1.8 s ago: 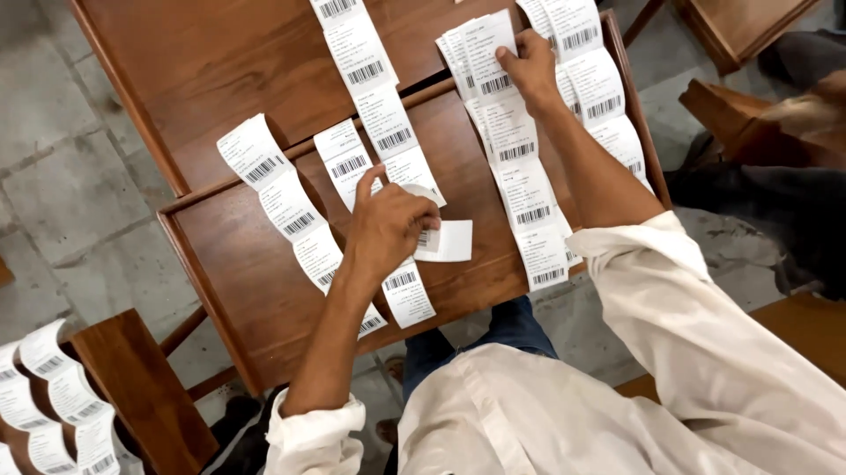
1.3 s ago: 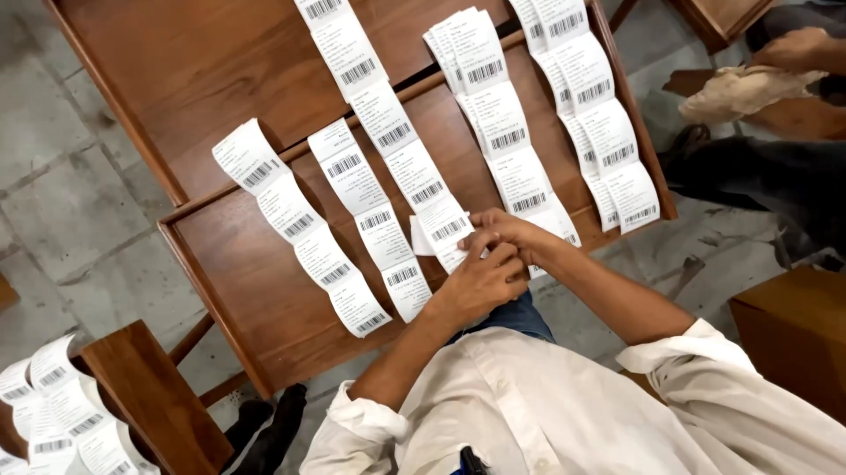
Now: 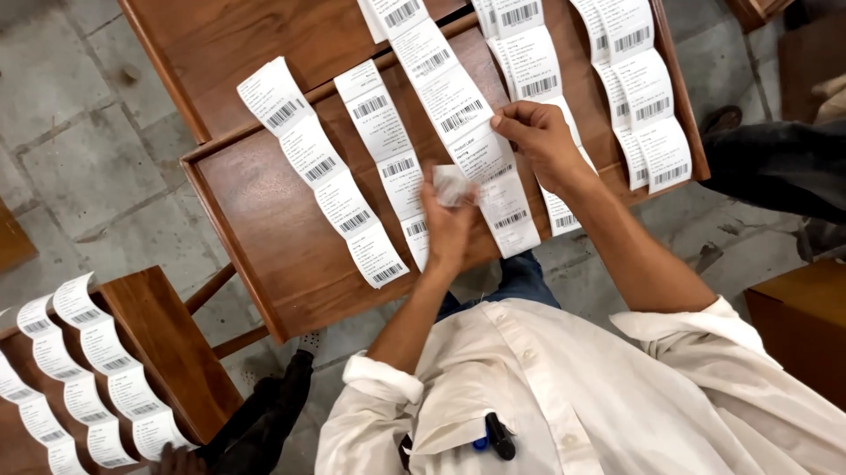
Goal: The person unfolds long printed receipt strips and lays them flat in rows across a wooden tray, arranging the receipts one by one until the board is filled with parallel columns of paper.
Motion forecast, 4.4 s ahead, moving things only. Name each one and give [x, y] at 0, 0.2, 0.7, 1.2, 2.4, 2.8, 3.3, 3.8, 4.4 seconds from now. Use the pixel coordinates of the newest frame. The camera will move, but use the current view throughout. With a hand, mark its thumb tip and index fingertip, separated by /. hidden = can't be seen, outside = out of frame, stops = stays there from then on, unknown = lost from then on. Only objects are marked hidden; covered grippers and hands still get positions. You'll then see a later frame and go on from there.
long white barcode label strip: [452, 106] [458, 112] [429, 90] [440, 84] [425, 58] [436, 93] [437, 128] [461, 129] [439, 111]
left hand: [482, 188]/[440, 158] [448, 116]/[434, 74] [510, 163]/[502, 149] [514, 162]/[503, 155] [481, 197]/[483, 194] [541, 282]/[539, 276] [477, 193]/[425, 181] [488, 192]/[470, 166] [469, 197]/[438, 164]
right hand: [496, 121]/[489, 124] [498, 140]/[492, 142] [510, 156]/[512, 151] [519, 160]/[524, 160] outside [514, 203]/[515, 217] [522, 243]/[522, 245] [530, 212]/[522, 194] [483, 137]/[477, 134]

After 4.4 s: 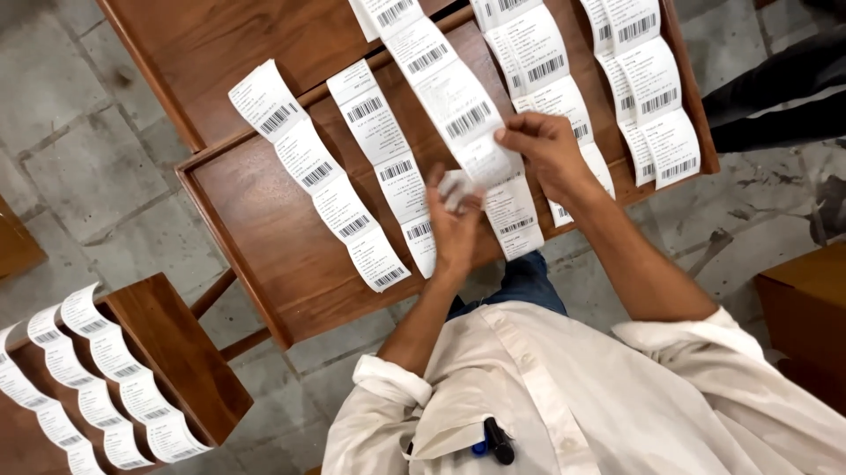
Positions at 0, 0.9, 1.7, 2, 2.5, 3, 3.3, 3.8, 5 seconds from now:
long white barcode label strip: [456, 106] [449, 82] [433, 41] [416, 47] [407, 64] [467, 100] [452, 123] [460, 110] [438, 32]
short white barcode label strip: hidden hidden [554, 215] [608, 125] [559, 100] [568, 80] stops
left hand: [488, 194]/[455, 160] [518, 162]/[522, 156] [500, 166]/[493, 158] [471, 161]/[465, 158] [489, 214]/[484, 214] [506, 198]/[471, 170] [453, 124]/[433, 119] [495, 177]/[477, 155] [495, 148]/[489, 148]
right hand: [502, 132]/[496, 129] [517, 167]/[520, 165] [543, 204]/[551, 208] [609, 59]/[610, 58] outside/[571, 18] [520, 228]/[509, 205] [538, 282]/[523, 245] [499, 108]/[489, 112] [508, 151]/[511, 152]

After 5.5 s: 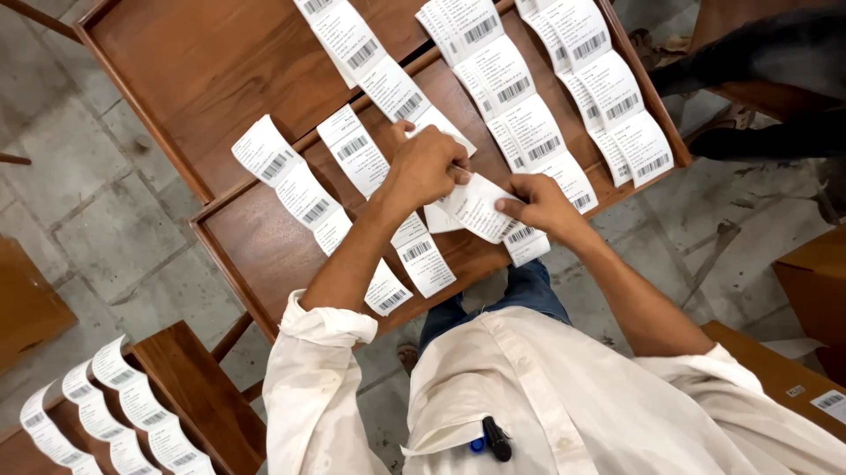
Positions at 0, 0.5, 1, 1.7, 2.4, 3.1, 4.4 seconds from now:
long white barcode label strip: [383, 79] [384, 89] [383, 104] [425, 144] [430, 146] [387, 125] [384, 130]
short white barcode label strip: [492, 214] [556, 119] [529, 123] [511, 103] stops
left hand: [462, 179]/[462, 176] [430, 181]/[442, 177] [467, 232]/[471, 230] [476, 221]/[426, 199] [479, 214]/[459, 194] [460, 182]/[477, 171] [471, 193]/[467, 199]
right hand: [495, 210]/[498, 198] [549, 49]/[551, 54] [509, 20]/[516, 17] [501, 232]/[490, 227] [463, 147]/[457, 151] [476, 186]/[482, 189] [491, 202]/[491, 204]

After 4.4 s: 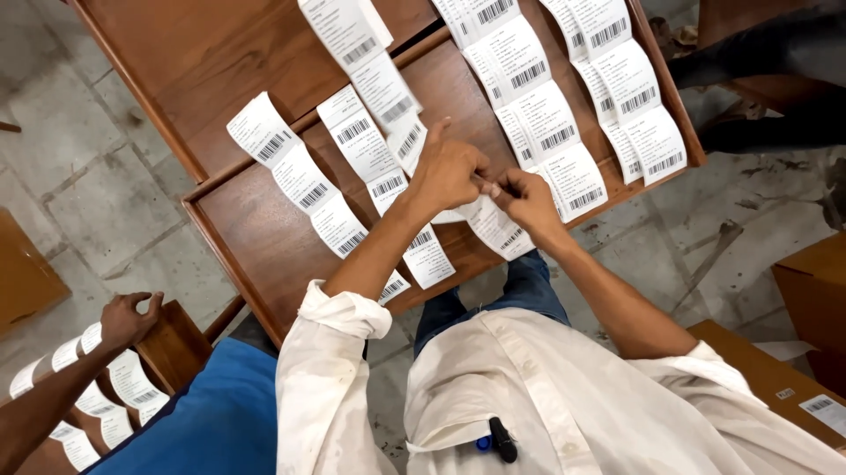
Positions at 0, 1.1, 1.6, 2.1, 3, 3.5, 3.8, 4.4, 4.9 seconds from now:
long white barcode label strip: [397, 108] [408, 17] [438, 85] [411, 146] [371, 94] [394, 47] [391, 50] [371, 45] [375, 44]
short white barcode label strip: hidden [566, 51] [509, 69] stops
short white barcode label strip: hidden hidden hidden hidden hidden hidden hidden [477, 191] [530, 198]
left hand: [479, 181]/[475, 186] [508, 205]/[509, 203] [542, 223]/[547, 191] [424, 150]/[413, 138] [444, 150]/[463, 133] [464, 171]/[457, 172] [468, 169]/[461, 166] [470, 175]/[465, 170] [435, 145]/[435, 144]
right hand: [499, 192]/[499, 193] outside [494, 177]/[483, 170] [511, 262]/[497, 246] [456, 170]/[451, 173] [463, 177]/[473, 184] [469, 177]/[473, 176] [480, 183]/[488, 185] [539, 210]/[544, 205]

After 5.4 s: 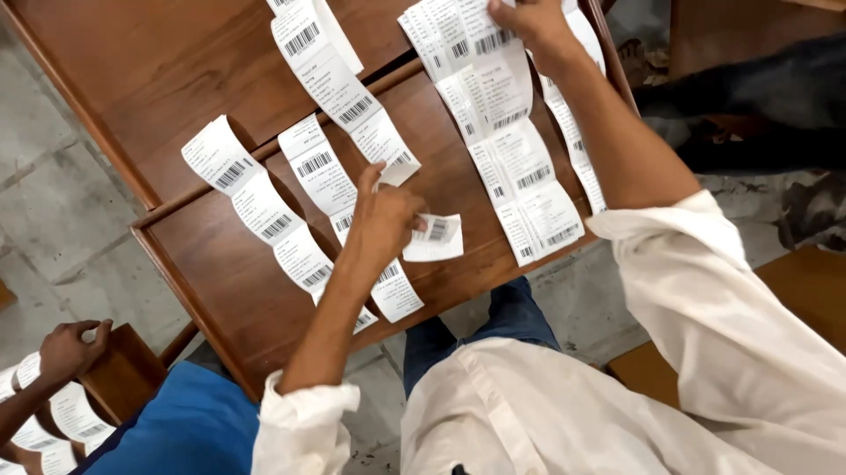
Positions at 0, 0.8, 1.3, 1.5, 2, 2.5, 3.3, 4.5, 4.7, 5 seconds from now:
long white barcode label strip: [344, 95] [417, 151] [431, 172] [423, 163] [400, 158] [371, 133] [385, 121] [339, 92] [321, 94] [353, 111]
short white barcode label strip: hidden hidden hidden hidden hidden hidden hidden [451, 156] [427, 135] [427, 139]
left hand: [416, 217]/[421, 222] [447, 200]/[387, 181] [452, 192]/[428, 167] [464, 201]/[436, 174] [388, 179]/[342, 148] [453, 184]/[452, 176] [451, 199]/[442, 198] [363, 163]/[353, 161] [362, 196]/[352, 195] [421, 236]/[422, 235]
right hand: [491, 6]/[490, 1] [483, 229]/[473, 217] [490, 175]/[484, 168] [437, 141]/[436, 144] [449, 179]/[445, 179] [456, 184]/[457, 185] [454, 198]/[461, 202] [447, 70]/[449, 67] [399, 27]/[400, 23] [420, 35]/[430, 35]

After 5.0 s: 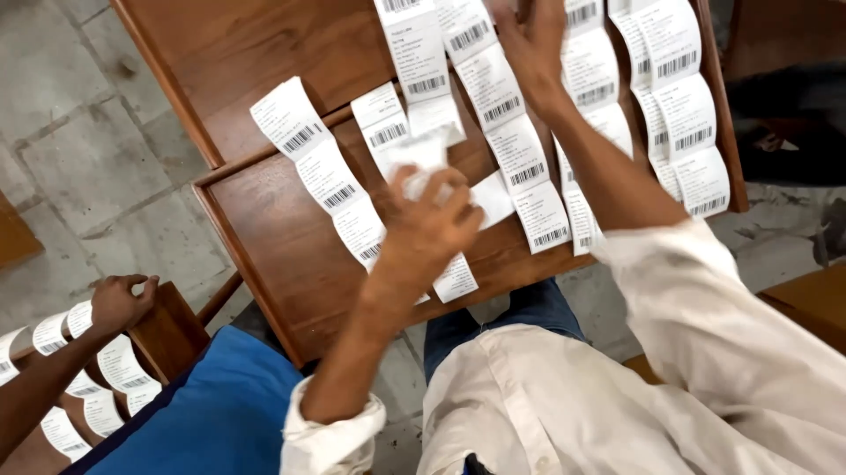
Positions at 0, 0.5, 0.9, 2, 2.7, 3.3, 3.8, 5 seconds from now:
long white barcode label strip: [423, 79] [479, 124] [456, 163] [431, 108] [453, 88] [457, 95] [434, 92] [420, 53]
short white barcode label strip: hidden hidden hidden hidden hidden hidden [505, 238] [543, 126]
left hand: [472, 217]/[474, 216] [533, 246]/[494, 209] [491, 216]/[468, 182] [476, 144]/[481, 97] [500, 187]/[495, 175] [502, 168]/[506, 166] [500, 171]/[503, 165] [473, 204]/[479, 201]
right hand: [492, 9]/[501, 11] [540, 232]/[534, 208] [524, 223]/[519, 200] [492, 176]/[487, 172] [498, 189]/[505, 198] [508, 180]/[514, 187] [513, 184]/[511, 186] outside

